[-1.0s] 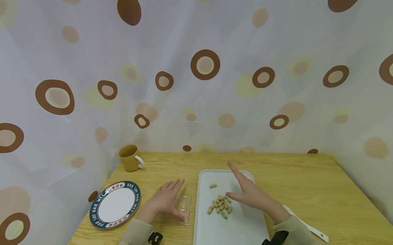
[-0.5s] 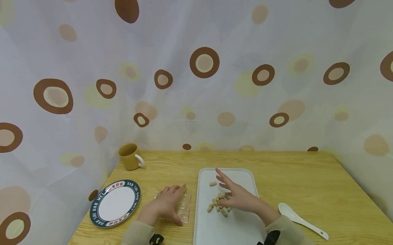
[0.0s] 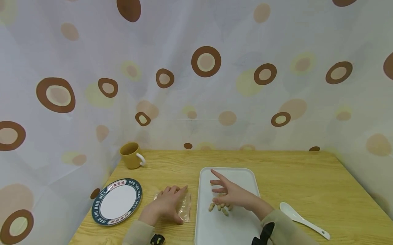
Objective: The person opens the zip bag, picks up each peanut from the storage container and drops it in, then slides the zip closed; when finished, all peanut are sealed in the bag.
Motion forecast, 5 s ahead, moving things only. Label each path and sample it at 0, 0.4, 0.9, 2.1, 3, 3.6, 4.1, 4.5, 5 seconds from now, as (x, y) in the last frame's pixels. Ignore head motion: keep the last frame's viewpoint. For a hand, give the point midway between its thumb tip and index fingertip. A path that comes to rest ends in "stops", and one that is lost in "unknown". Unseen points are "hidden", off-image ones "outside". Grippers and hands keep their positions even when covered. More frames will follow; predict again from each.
clear zip bag: (182, 208) (181, 202) (184, 197) (187, 197) (186, 198) (186, 196) (186, 197) (188, 196) (189, 198)
left hand: (191, 201) (192, 196) (194, 192) (200, 186) (201, 185) (198, 185) (198, 185) (192, 182) (197, 187)
right hand: (215, 181) (212, 183) (203, 185) (201, 185) (200, 184) (200, 184) (203, 184) (205, 183) (207, 184)

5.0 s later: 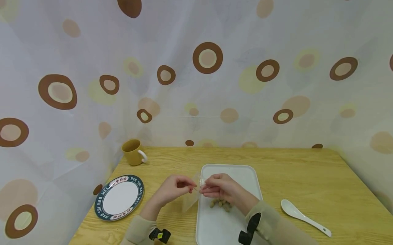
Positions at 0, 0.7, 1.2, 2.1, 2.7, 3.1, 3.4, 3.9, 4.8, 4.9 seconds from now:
left hand: (198, 184) (196, 178) (198, 182) (206, 185) (203, 179) (207, 182) (208, 181) (207, 180) (202, 180) (203, 180)

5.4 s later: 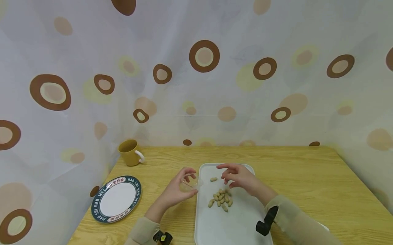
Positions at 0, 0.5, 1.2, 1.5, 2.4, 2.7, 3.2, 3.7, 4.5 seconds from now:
peanut in shell: (229, 193) (229, 193) (229, 192) (228, 192) (228, 179) (223, 176) (208, 175) (196, 177) hidden
right hand: (222, 170) (229, 181) (230, 187) (231, 187) (231, 175) (226, 172) (212, 172) (202, 173) (223, 173)

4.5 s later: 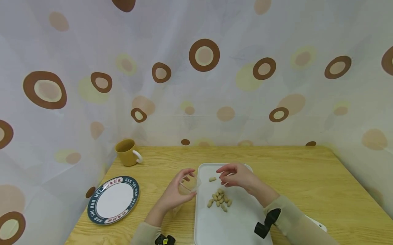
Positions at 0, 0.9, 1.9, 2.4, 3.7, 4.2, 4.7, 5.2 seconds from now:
peanut in shell: (229, 203) (229, 203) (229, 203) (228, 193) (202, 178) hidden hidden hidden
right hand: (222, 173) (230, 188) (232, 196) (232, 189) (208, 176) (207, 173) (221, 176) (224, 187)

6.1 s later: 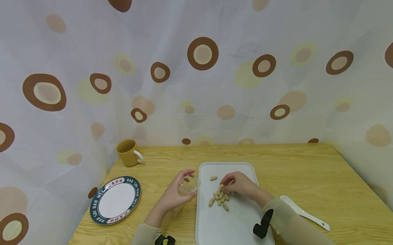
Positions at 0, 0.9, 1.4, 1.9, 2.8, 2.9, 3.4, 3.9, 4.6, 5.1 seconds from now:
peanut in shell: (222, 186) (212, 172) (202, 171) hidden hidden hidden hidden hidden hidden hidden
peanut in shell: (213, 178) (213, 178) (213, 178) (213, 178) (213, 178) (213, 178) (213, 178) (213, 179) (212, 171) (201, 170)
right hand: (225, 185) (215, 172) (206, 171) (204, 171) (219, 169) (220, 170) (220, 175) (217, 177) (216, 170) (206, 169)

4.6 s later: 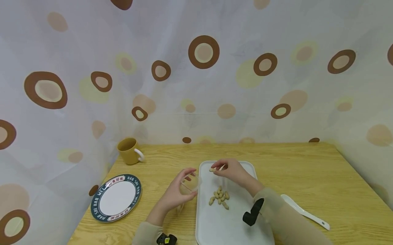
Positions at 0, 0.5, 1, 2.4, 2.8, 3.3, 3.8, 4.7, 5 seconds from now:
peanut in shell: (212, 169) (201, 169) hidden hidden hidden hidden hidden hidden hidden
peanut in shell: (227, 195) (227, 195) (227, 195) (227, 195) (227, 195) (226, 195) (228, 194) (220, 178) (208, 173)
right hand: (216, 169) (207, 168) (201, 172) (227, 188) (228, 191) (229, 193) (230, 192) (223, 176) (213, 170)

